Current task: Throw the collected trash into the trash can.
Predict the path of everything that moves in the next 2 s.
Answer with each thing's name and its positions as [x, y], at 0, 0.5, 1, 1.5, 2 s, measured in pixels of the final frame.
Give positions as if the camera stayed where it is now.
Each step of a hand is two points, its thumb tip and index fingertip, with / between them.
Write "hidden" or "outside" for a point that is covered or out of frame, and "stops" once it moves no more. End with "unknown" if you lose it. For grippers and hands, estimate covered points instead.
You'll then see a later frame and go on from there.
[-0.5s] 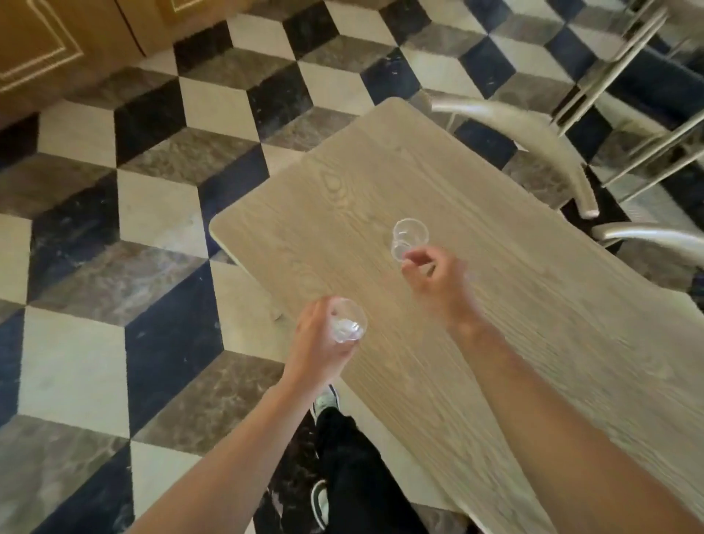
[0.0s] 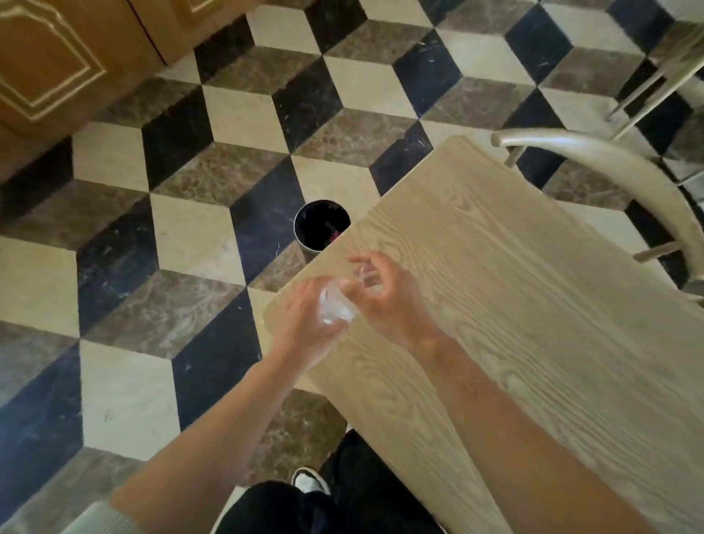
clear plastic cup with white tissue: [334, 305] [285, 245] [245, 196] [211, 155] [274, 143]
clear plastic cup: [368, 276] hidden hidden hidden [274, 148]
left hand: [346, 317]/[335, 281] [270, 258]/[276, 235] [165, 200]/[171, 175] [211, 169]/[225, 136] [246, 115]/[261, 100]
right hand: [345, 283]/[348, 262] [240, 214]/[245, 221] [151, 160]/[142, 179] [211, 125]/[216, 137] [264, 130]/[306, 150]

